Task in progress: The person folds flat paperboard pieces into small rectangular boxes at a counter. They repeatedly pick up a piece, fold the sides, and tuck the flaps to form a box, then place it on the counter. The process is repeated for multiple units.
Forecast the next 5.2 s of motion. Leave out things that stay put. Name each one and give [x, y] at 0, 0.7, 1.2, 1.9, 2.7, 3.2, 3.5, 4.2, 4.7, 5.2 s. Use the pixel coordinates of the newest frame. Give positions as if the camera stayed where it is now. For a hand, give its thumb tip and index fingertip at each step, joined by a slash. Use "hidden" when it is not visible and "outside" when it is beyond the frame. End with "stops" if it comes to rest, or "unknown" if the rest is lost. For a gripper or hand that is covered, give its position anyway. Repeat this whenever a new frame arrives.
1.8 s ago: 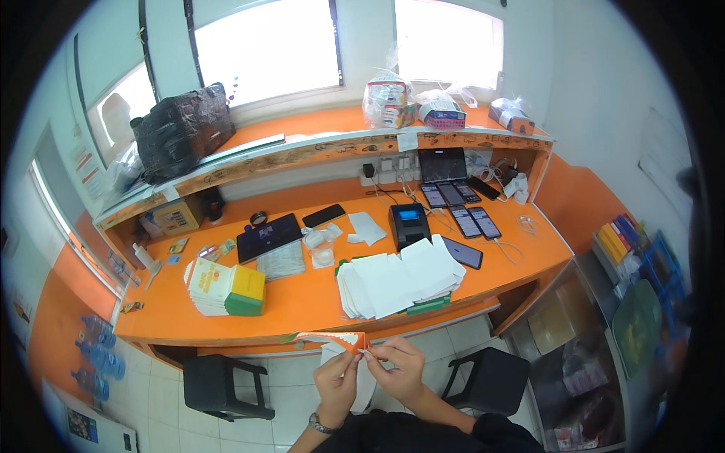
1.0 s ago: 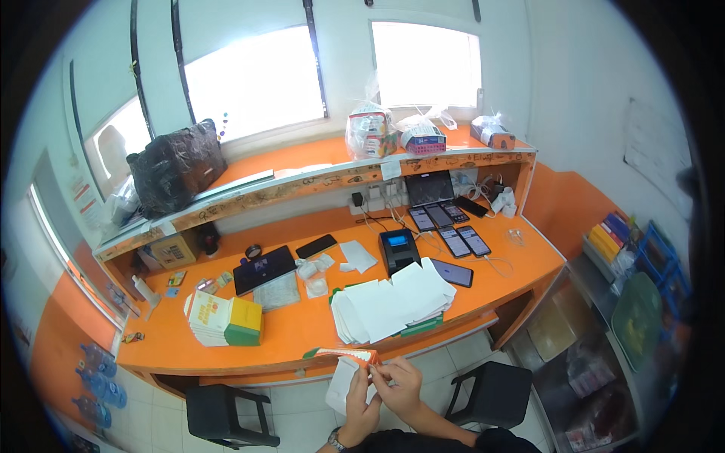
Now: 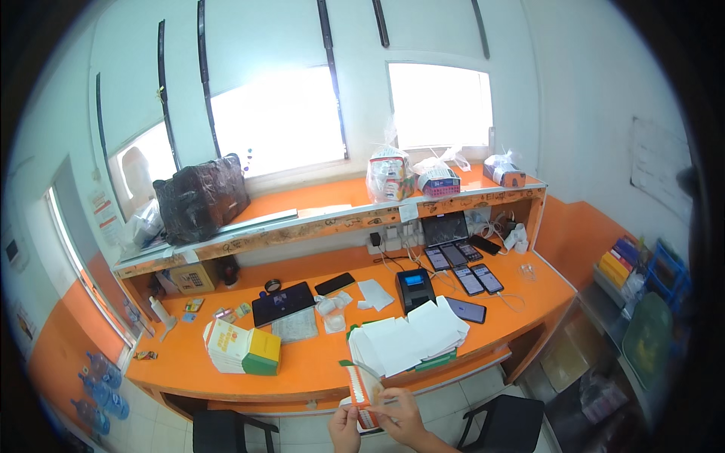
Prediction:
printed paperboard box: [362, 396] [394, 403] [411, 398] [407, 392] hidden hidden hidden hidden hidden [340, 421]
left hand: [350, 406]/[361, 403] [374, 404]/[374, 404] [373, 411]/[370, 415] [372, 420]/[374, 418] [391, 425]/[395, 423] [394, 426]/[399, 421] [382, 429]/[384, 424] [394, 428]/[393, 425] [380, 427]/[379, 425] [388, 434]/[389, 432]
right hand: [379, 413]/[376, 395] [394, 412]/[390, 406] [385, 418]/[385, 417] [381, 424]/[380, 419] [398, 427]/[399, 422] [390, 430]/[388, 420] [391, 427]/[391, 419] [396, 421]/[402, 422] [405, 431]/[402, 424] [398, 437]/[396, 434]

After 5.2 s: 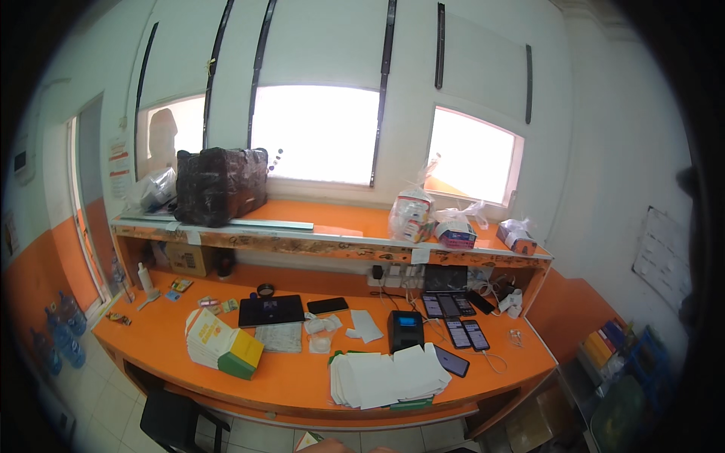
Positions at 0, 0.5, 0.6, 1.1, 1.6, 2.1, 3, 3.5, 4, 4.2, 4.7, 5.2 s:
printed paperboard box: [308, 442] [310, 446] [308, 445] [366, 442] [346, 410] [350, 416] [345, 429] [352, 441] [283, 396] [265, 368] [256, 349] [203, 307]
left hand: outside outside outside [335, 431]/[326, 412] [325, 419]/[332, 410] [333, 427]/[336, 416] [327, 421]/[332, 413] [346, 439]/[349, 430] [274, 404]/[278, 392] [254, 378]/[257, 369] [249, 365]/[253, 348] [231, 341]/[230, 323]
right hand: outside outside outside/[366, 442] [396, 430]/[398, 429] [390, 419]/[385, 411] [370, 416]/[363, 413] [366, 426]/[369, 433] [368, 423]/[369, 429] [334, 421]/[349, 393] [318, 405]/[334, 383] [280, 369]/[299, 361] [242, 353]/[256, 335]

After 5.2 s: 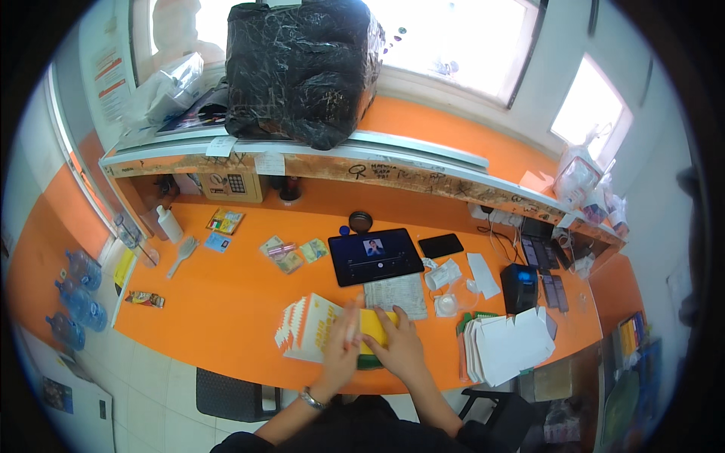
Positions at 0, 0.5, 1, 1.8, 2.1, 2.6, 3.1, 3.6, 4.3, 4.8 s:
printed paperboard box: [353, 330] [347, 334] [354, 338] [320, 334] [322, 332] [334, 334] [346, 336] [358, 338] stops
nested stack of folded boxes: [334, 334] [332, 339] [337, 339] [315, 335] [314, 332] [326, 335] [339, 338] [352, 340] stops
left hand: [362, 337]/[357, 309] [323, 339]/[308, 313] [331, 349]/[324, 321] [294, 336]/[275, 314] [298, 319]/[292, 269] [404, 315]/[398, 276] [495, 337]/[487, 311] [535, 370]/[527, 354] [550, 388]/[544, 381] [555, 406]/[552, 405]
right hand: [367, 340]/[382, 309] [360, 336]/[369, 312] [390, 327]/[384, 317] [336, 331]/[342, 318] [331, 327]/[338, 313] [362, 324]/[367, 306] [463, 348]/[467, 331] [501, 373]/[506, 359] [509, 376]/[512, 364] [495, 371]/[501, 358]

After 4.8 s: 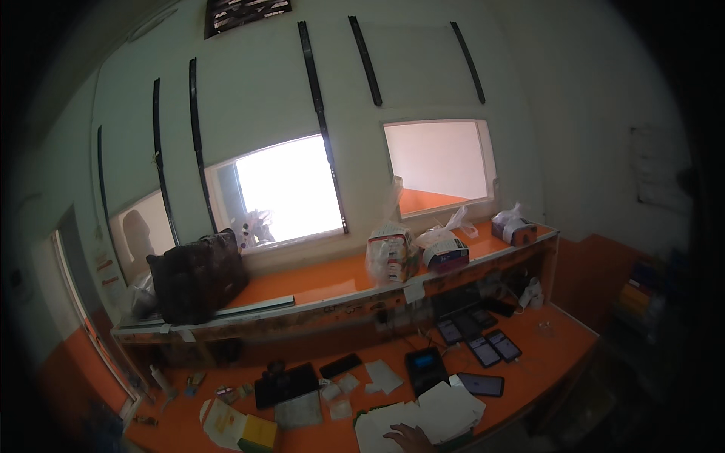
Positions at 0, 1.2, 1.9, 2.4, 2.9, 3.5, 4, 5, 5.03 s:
printed paperboard box: hidden [414, 419] [411, 422] [418, 424] [416, 424] [417, 422] [405, 413] outside outside
left hand: outside outside/[326, 448] outside/[364, 447] outside outside outside outside outside outside
right hand: [389, 451]/[388, 439] [403, 452]/[399, 449] outside outside/[390, 449] outside/[393, 447] [395, 436]/[398, 438] [410, 417]/[411, 416] outside outside

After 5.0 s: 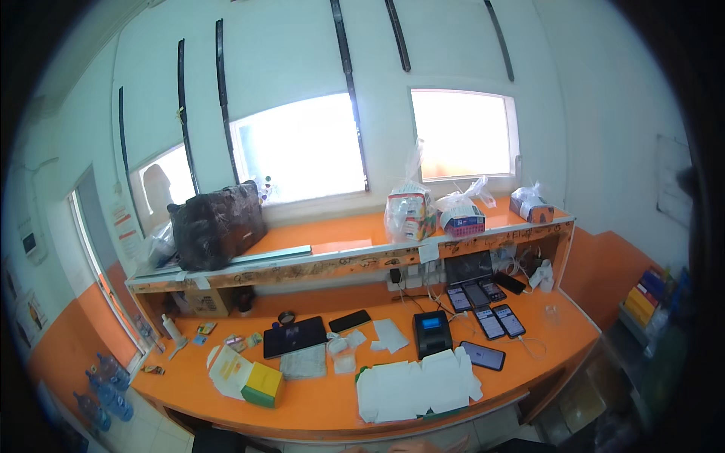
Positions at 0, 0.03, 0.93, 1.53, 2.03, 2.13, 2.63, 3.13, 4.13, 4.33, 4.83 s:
printed paperboard box: [451, 447] [452, 446] outside outside outside outside outside outside outside outside outside
left hand: [373, 451]/outside outside outside outside outside outside outside outside outside outside outside

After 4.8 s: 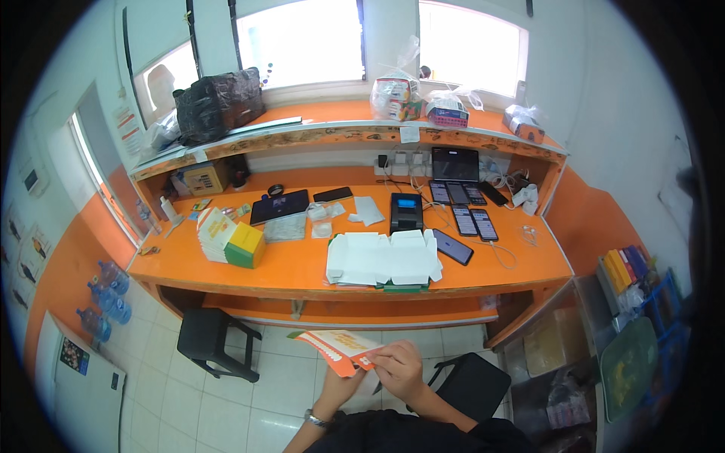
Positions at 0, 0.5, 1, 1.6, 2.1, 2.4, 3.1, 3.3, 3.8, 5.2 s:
printed paperboard box: [343, 350] [355, 351] [340, 356] [351, 364] [355, 366] [347, 363] [369, 367] [364, 363] [378, 368] [400, 354]
left hand: [362, 365]/[365, 357] [350, 356]/[352, 353] [364, 357]/[364, 352] [364, 362]/[364, 355] [367, 364]/[367, 358] [366, 366]/[366, 358] [329, 354]/[344, 349] [316, 358]/[335, 351] [353, 361]/[350, 367] [371, 369]/[370, 373]
right hand: [375, 362]/[374, 360] [378, 357]/[379, 353] [375, 353]/[378, 352] [374, 361]/[382, 364] [379, 362]/[387, 367] [371, 365]/[378, 365] [381, 356]/[379, 340] [388, 350]/[389, 336] [376, 369]/[371, 361] [378, 378]/[378, 373]

